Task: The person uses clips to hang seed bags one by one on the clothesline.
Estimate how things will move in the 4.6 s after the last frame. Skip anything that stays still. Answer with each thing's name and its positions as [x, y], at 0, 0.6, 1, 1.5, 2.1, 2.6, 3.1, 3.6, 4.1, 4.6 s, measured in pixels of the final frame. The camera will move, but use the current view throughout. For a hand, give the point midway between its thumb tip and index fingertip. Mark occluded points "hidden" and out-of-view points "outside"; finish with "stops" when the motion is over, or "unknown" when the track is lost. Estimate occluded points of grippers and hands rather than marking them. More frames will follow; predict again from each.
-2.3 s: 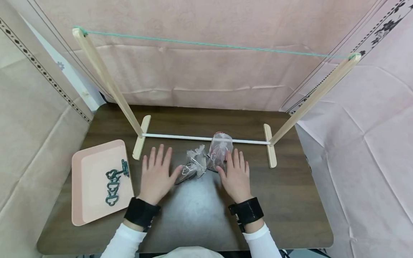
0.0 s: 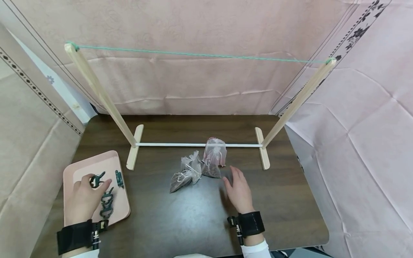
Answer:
dark green plastic clip: [96, 181] [166, 173] [186, 173] [192, 176] [197, 175] [197, 178] [193, 178] [191, 183] [193, 179] [193, 179]
left hand: [99, 179] [169, 172] [190, 172] [197, 176] [197, 177] [193, 176] [188, 174] [187, 176] [192, 179] [192, 179]
right hand: [226, 172] [209, 169] [194, 174] [194, 177] [195, 173] [198, 175] [191, 178] [191, 186] [198, 182] [199, 181]

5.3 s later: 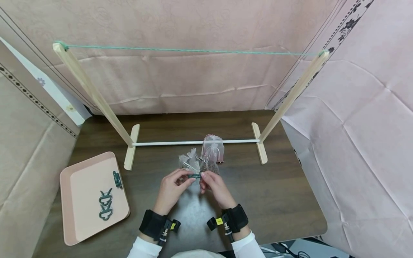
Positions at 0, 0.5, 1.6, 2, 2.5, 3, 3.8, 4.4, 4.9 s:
dark green plastic clip: [194, 176] [193, 176] [193, 176] [198, 174] [215, 173] [223, 177] [225, 178] [228, 169] [231, 152]
small mesh bag of brown seeds: hidden hidden hidden hidden hidden [181, 178] [180, 179] [178, 186] [173, 175]
left hand: [192, 177] [191, 178] [191, 177] [190, 173] [181, 162] [179, 157] [185, 177] [177, 176] [170, 161]
right hand: [200, 178] [199, 179] [199, 180] [203, 178] [219, 179] [228, 183] [229, 184] [233, 175] [235, 158]

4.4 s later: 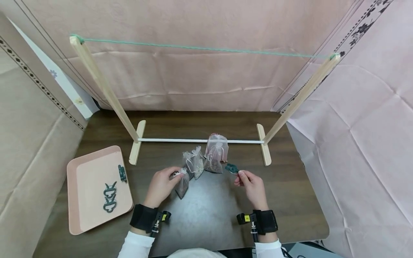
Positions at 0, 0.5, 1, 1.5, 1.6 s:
dark green plastic clip: [232, 168] [235, 152] [238, 133] [237, 101] [235, 94]
small mesh bag of brown seeds: [182, 183] [178, 172] [180, 152] [189, 124] [192, 118]
left hand: [181, 173] [175, 158] [180, 138] [190, 106] [193, 99]
right hand: [236, 175] [239, 158] [243, 140] [245, 108] [243, 101]

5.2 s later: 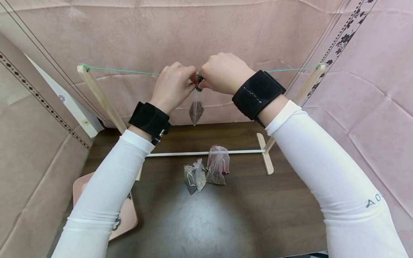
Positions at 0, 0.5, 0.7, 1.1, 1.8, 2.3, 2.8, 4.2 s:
dark green plastic clip: [199, 82] [199, 83] [199, 84] [200, 84] [201, 87] [201, 95] stops
small mesh bag of brown seeds: [196, 108] [197, 108] [197, 108] [198, 111] [199, 116] stops
left hand: [195, 83] [194, 84] [194, 85] [193, 86] [193, 91] [194, 96] [192, 97] [124, 178]
right hand: [203, 83] [202, 87] [202, 88] [200, 90] [199, 94] [205, 90] [228, 127] [226, 177]

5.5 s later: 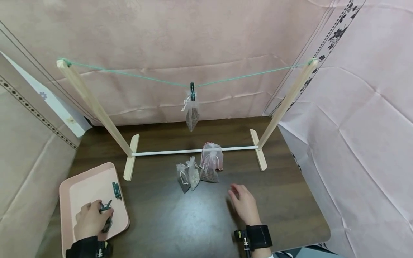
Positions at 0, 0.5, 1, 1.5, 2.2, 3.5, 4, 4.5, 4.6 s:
dark green plastic clip: [104, 208] [103, 208] [95, 207] [118, 188] [187, 184] [192, 187] stops
left hand: [105, 206] [101, 207] [95, 204] [121, 182] [189, 183] [194, 187] stops
right hand: [228, 189] [228, 192] [228, 192] [222, 185] [196, 181] [199, 188] stops

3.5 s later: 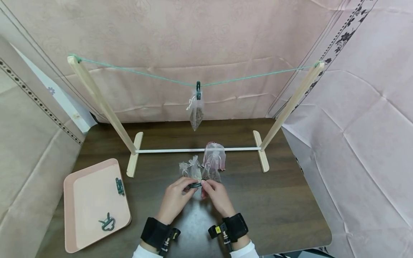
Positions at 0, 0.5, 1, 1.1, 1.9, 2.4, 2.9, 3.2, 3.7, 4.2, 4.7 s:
dark green plastic clip: [194, 186] [196, 187] [196, 188] [196, 188] [196, 188] [196, 188] [197, 189] [198, 189] [199, 189] [211, 190] [221, 193]
small mesh bag of dark seeds: [185, 171] [185, 171] [185, 171] [185, 171] [185, 171] [185, 171] [185, 171] [185, 171] [185, 171] [185, 171] [183, 180]
left hand: [196, 186] [197, 187] [195, 188] [195, 188] [195, 189] [194, 188] [195, 190] [195, 191] [196, 188] [181, 166] [182, 174]
right hand: [201, 187] [204, 188] [204, 188] [203, 189] [202, 188] [202, 188] [203, 190] [203, 191] [206, 190] [217, 193] [227, 195]

